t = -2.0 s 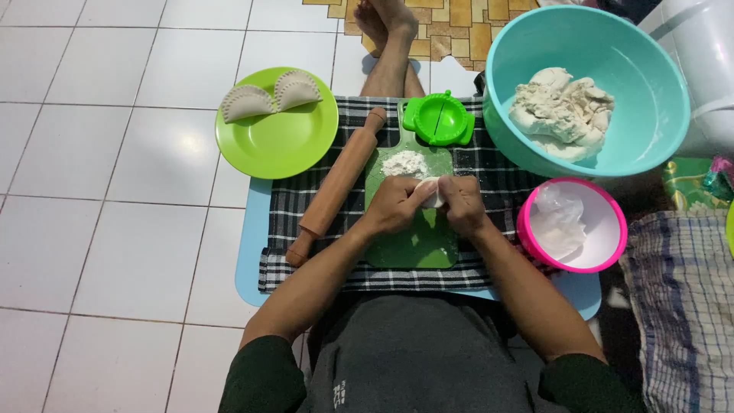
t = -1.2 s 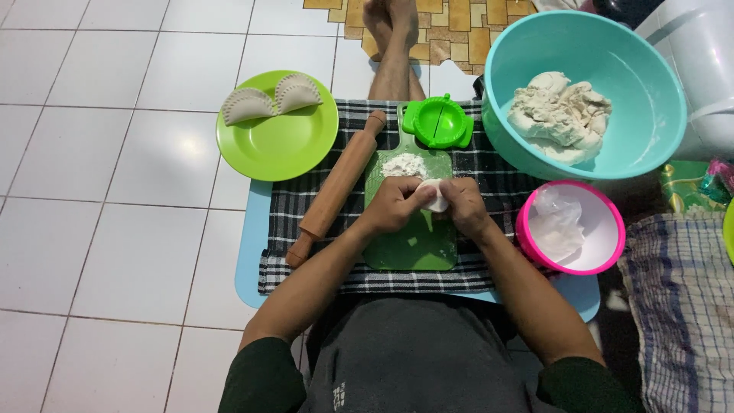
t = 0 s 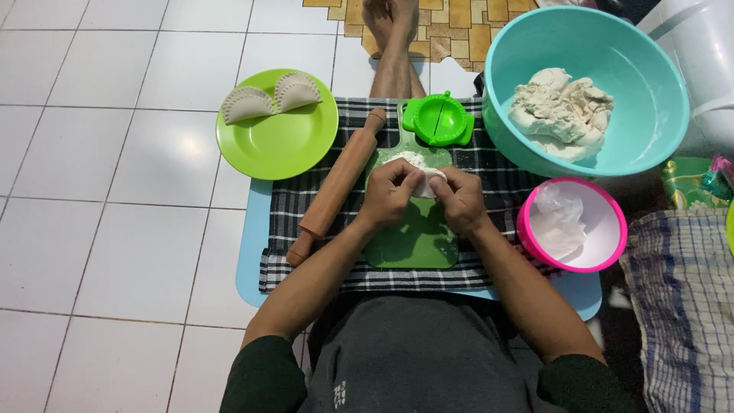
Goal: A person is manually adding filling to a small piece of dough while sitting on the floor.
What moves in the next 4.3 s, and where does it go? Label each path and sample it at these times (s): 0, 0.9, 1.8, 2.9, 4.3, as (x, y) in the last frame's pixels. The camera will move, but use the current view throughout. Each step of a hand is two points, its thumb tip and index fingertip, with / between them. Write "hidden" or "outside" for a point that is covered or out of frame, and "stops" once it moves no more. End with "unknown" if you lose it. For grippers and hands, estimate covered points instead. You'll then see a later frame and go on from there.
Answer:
left hand: (422, 169)/(422, 179) (427, 173)/(425, 172) (422, 167)/(421, 156) (422, 167)/(422, 167) (427, 170)/(421, 178)
right hand: (434, 177)/(431, 189) (429, 176)/(428, 183) (430, 169)/(428, 173) (430, 171)/(428, 173) (437, 171)/(433, 184)

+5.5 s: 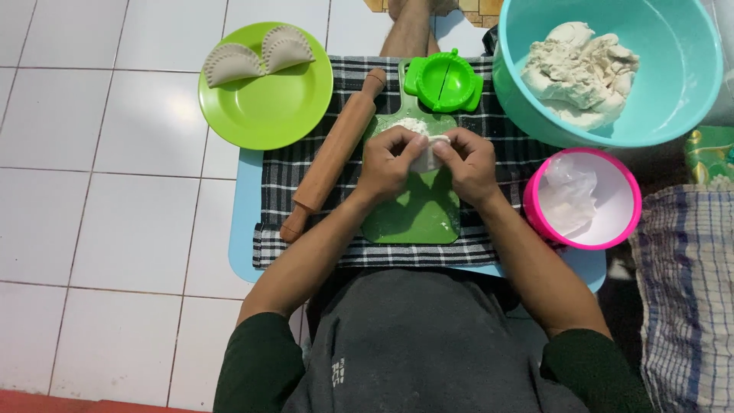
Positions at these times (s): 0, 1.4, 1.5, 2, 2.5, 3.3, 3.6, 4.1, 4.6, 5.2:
small piece of white dough: (428, 153) (430, 146) (425, 149) (427, 142) (434, 139) (419, 147) (414, 145) (423, 155) (432, 158) (417, 152)
left hand: (425, 136)/(425, 144) (428, 135)/(428, 127) (418, 126)/(425, 135) (430, 143)/(422, 123) (425, 139)/(423, 125) (429, 150)/(435, 146) (430, 145)/(431, 160) (432, 149)/(434, 160) (431, 148)/(432, 160) (431, 155)/(430, 150)
right hand: (437, 142)/(435, 148) (439, 142)/(433, 131) (438, 141)/(431, 135) (437, 137)/(430, 132) (435, 139)/(439, 128) (421, 157)/(425, 129) (408, 171)/(422, 124) (410, 162)/(420, 139) (416, 157)/(424, 138) (411, 161)/(419, 139)

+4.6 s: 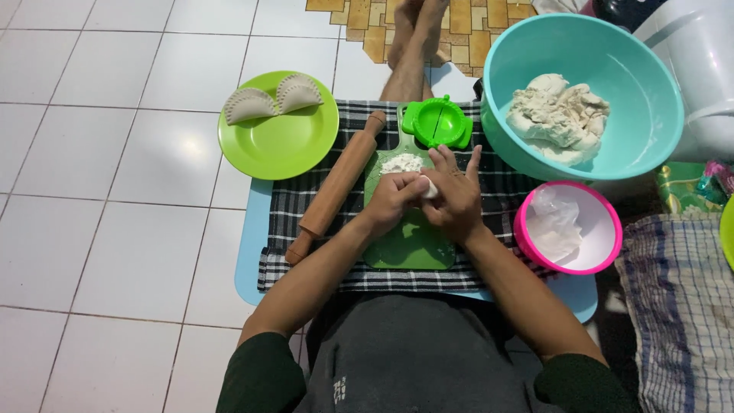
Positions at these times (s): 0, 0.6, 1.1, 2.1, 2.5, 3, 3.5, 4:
small piece of white dough: (428, 187) (414, 182) (415, 168) (424, 167) (427, 177) (422, 185) (426, 171) (423, 175)
left hand: (426, 178)/(428, 190) (427, 185)/(426, 180) (420, 168)/(415, 153) (419, 166)/(416, 158) (423, 169)/(422, 162) (429, 178)/(430, 180) (419, 164)/(424, 160) (420, 166)/(422, 168)
right hand: (413, 186)/(420, 169) (408, 190)/(415, 170) (417, 185)/(426, 164) (425, 174)/(431, 155) (414, 182)/(422, 160) (411, 187)/(415, 171) (422, 175)/(421, 166) (432, 169)/(427, 172)

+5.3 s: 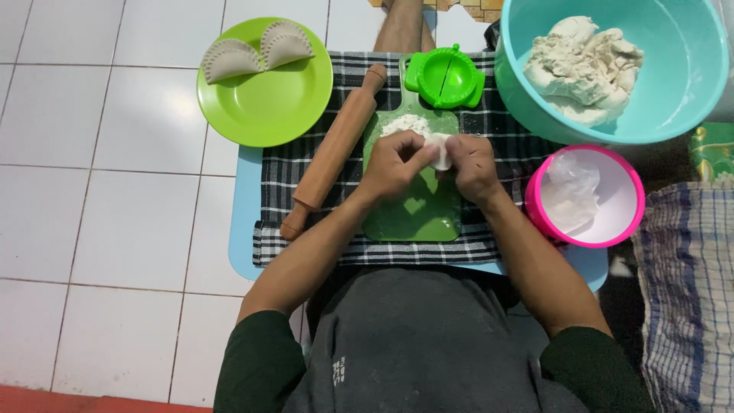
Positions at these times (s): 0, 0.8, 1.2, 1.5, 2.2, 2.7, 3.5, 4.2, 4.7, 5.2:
small piece of white dough: (438, 150) (433, 155) (433, 159) (429, 145) (426, 137) (427, 139) (431, 140) (435, 134) (420, 148) (421, 155)
left hand: (436, 146)/(430, 156) (438, 152)/(414, 164) (432, 141)/(429, 156) (431, 134)/(432, 136) (426, 135)/(423, 136) (425, 134)/(420, 125) (429, 140)/(421, 122) (446, 161)/(437, 130) (438, 143)/(440, 137) (438, 150)/(443, 147)
right hand: (450, 137)/(443, 164) (452, 139)/(451, 173) (444, 140)/(440, 160) (429, 142)/(428, 159) (430, 142)/(431, 143) (436, 146)/(435, 119) (436, 137)/(433, 133) (418, 151)/(431, 124) (423, 158)/(424, 130) (412, 163)/(416, 141)

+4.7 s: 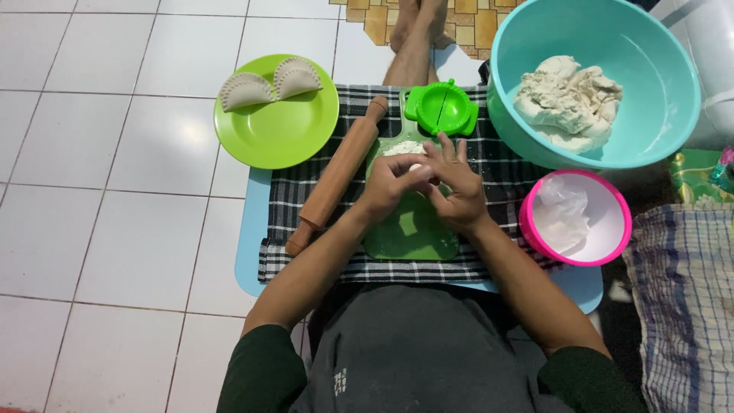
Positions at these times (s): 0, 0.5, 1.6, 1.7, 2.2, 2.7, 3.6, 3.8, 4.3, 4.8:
small piece of white dough: (416, 171) (417, 178) hidden hidden (401, 181) (400, 188) (398, 201) (402, 197) (404, 194) (399, 185)
left hand: (433, 167)/(435, 161) (434, 173)/(438, 171) (421, 156)/(406, 179) (417, 152)/(411, 178) (407, 142)/(419, 179) (408, 149)/(422, 177) (390, 140)/(413, 177) (392, 140)/(410, 173) (405, 150)/(408, 189) (386, 141)/(408, 182)
right hand: (420, 181)/(420, 155) (409, 185)/(413, 165) (410, 196)/(417, 166) (410, 196)/(416, 168) (398, 204)/(404, 165) (400, 200)/(396, 184) (392, 202)/(389, 187) (400, 202)/(392, 185) (398, 205)/(395, 178) (395, 210)/(405, 170)

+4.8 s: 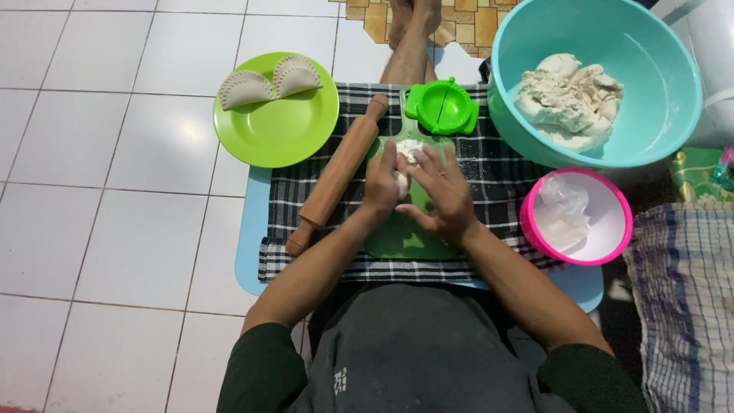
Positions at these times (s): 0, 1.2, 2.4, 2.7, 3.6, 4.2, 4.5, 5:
small piece of white dough: (400, 184) (434, 150) (429, 166) (428, 165) (430, 174) stops
left hand: (387, 140)/(409, 180) (432, 147)/(432, 151) (426, 156)/(429, 150) (430, 161)/(431, 149) (430, 163)/(430, 165) (431, 166)/(425, 174) (438, 177)/(429, 188) (431, 162)/(430, 173)
right hand: (396, 208)/(406, 169) (441, 146)/(437, 149) (435, 157)/(430, 164) (440, 156)/(435, 149) (434, 160)/(431, 163) (439, 159)/(436, 169) (446, 155)/(441, 166) (435, 159)/(434, 167)

